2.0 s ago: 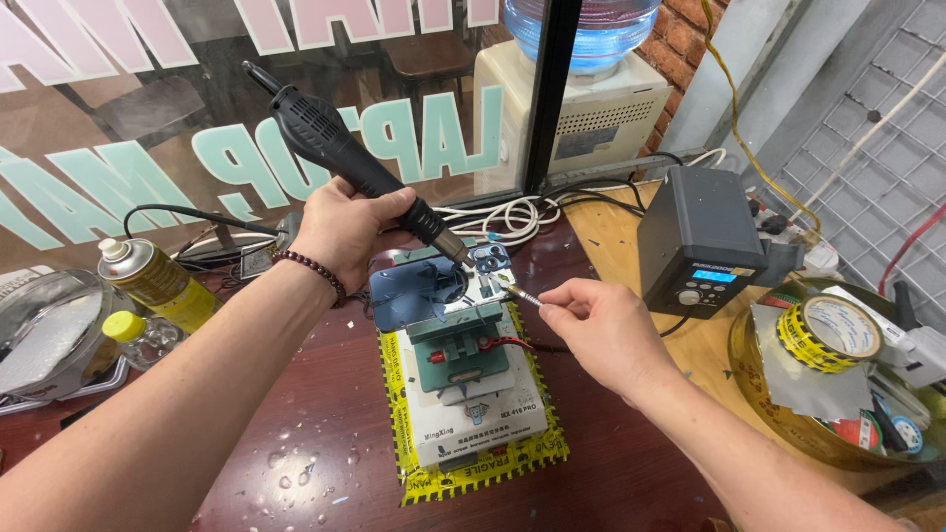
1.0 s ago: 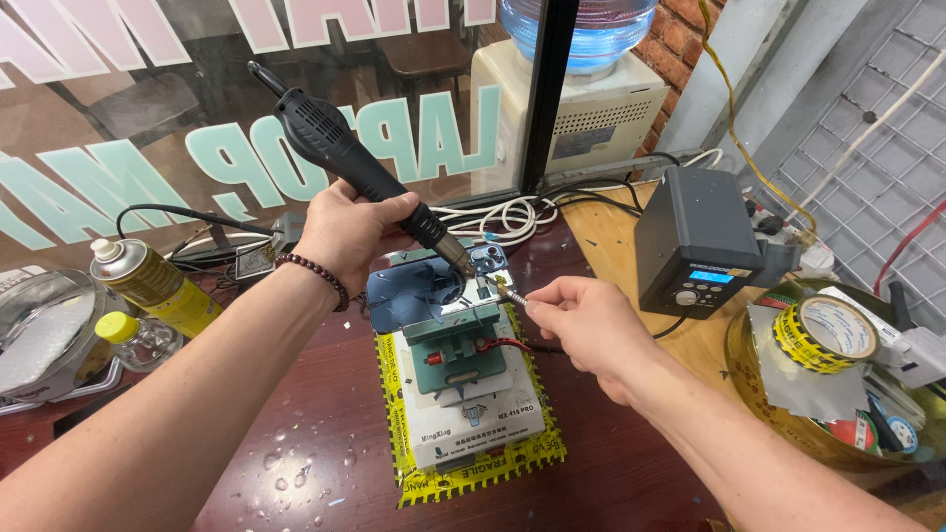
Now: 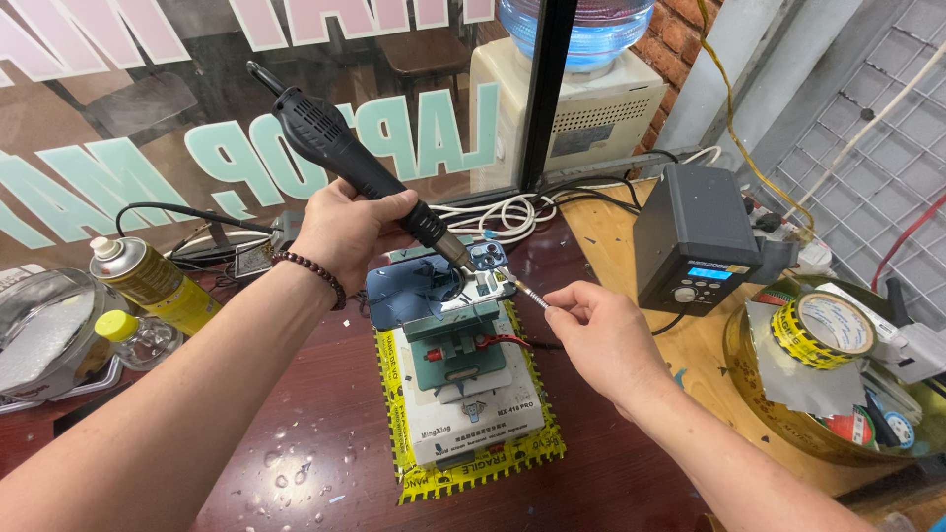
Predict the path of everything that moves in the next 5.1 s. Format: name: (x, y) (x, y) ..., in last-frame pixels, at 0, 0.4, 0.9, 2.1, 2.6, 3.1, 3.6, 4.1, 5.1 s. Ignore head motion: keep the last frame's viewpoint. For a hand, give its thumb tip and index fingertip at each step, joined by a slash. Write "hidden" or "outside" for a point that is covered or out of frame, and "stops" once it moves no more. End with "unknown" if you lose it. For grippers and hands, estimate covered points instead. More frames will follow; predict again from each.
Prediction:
black hot air gun: (353, 163) (354, 165) (360, 163) (344, 155) (347, 154) (348, 156) (342, 149) (349, 146) (358, 133)
thin metal scraper tool: (532, 296) (531, 296) (529, 297) (502, 300) (497, 301) (492, 300) (506, 299) (492, 293) (495, 285)
left hand: (410, 196)/(397, 190) (409, 197)/(398, 192) (418, 196)/(405, 190) (403, 188)/(392, 184) (409, 186)/(397, 183) (409, 191)/(398, 185) (402, 184)/(386, 179) (408, 179)/(398, 176) (418, 176)/(405, 168)
right hand: (547, 312)/(543, 306) (548, 310)/(543, 305) (543, 312)/(537, 312) (520, 319)/(519, 319) (510, 316)/(513, 315) (502, 318)/(498, 318) (518, 311)/(519, 304) (503, 315)/(506, 313) (507, 302)/(500, 287)

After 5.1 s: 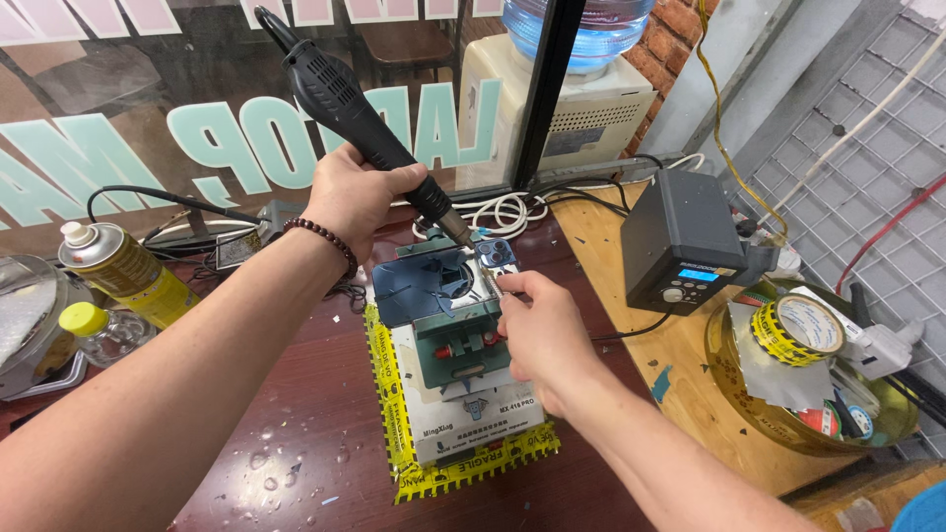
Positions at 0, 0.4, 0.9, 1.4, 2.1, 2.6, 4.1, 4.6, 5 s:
thin metal scraper tool: (492, 282) (494, 264) (502, 272) (512, 270) (496, 275) (482, 265) (492, 265) (485, 272) (476, 273)
right hand: (505, 300)/(496, 285) (533, 278)/(504, 274) (527, 287)/(515, 274) (526, 286)/(514, 268) (507, 293)/(496, 281) (496, 304)/(489, 295) (494, 278)/(490, 265) (493, 294)/(490, 273) (478, 295)/(482, 269)

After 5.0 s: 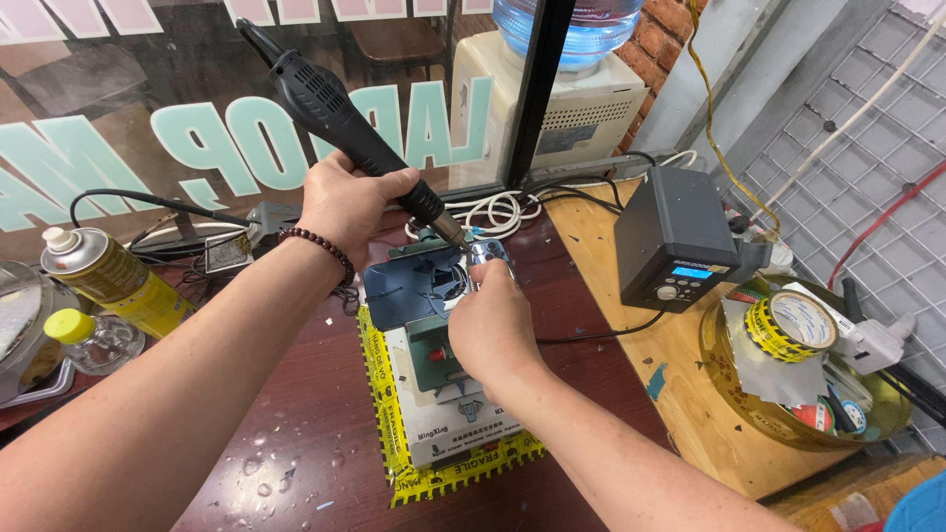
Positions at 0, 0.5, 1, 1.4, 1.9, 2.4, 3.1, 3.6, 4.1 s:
black hot air gun: (347, 129) (347, 129) (380, 125) (389, 133) (384, 127) (385, 132) (283, 170) (268, 204) (278, 207)
thin metal scraper tool: (470, 273) (477, 262) (525, 292) (519, 292) (514, 286) (517, 282) (554, 295) (527, 220) (521, 263)
left hand: (415, 174)/(396, 167) (413, 177)/(394, 171) (443, 174)/(424, 167) (450, 183)/(430, 172) (444, 175)/(426, 166) (441, 178)/(422, 168) (328, 205)/(316, 198) (315, 243)/(307, 232) (320, 243)/(313, 232)
right hand: (472, 296)/(476, 269) (484, 294)/(479, 273) (539, 309)/(532, 294) (538, 310)/(527, 294) (536, 308)/(525, 291) (536, 298)/(523, 285) (528, 334)/(545, 336) (514, 236)/(515, 261) (510, 280)/(525, 310)

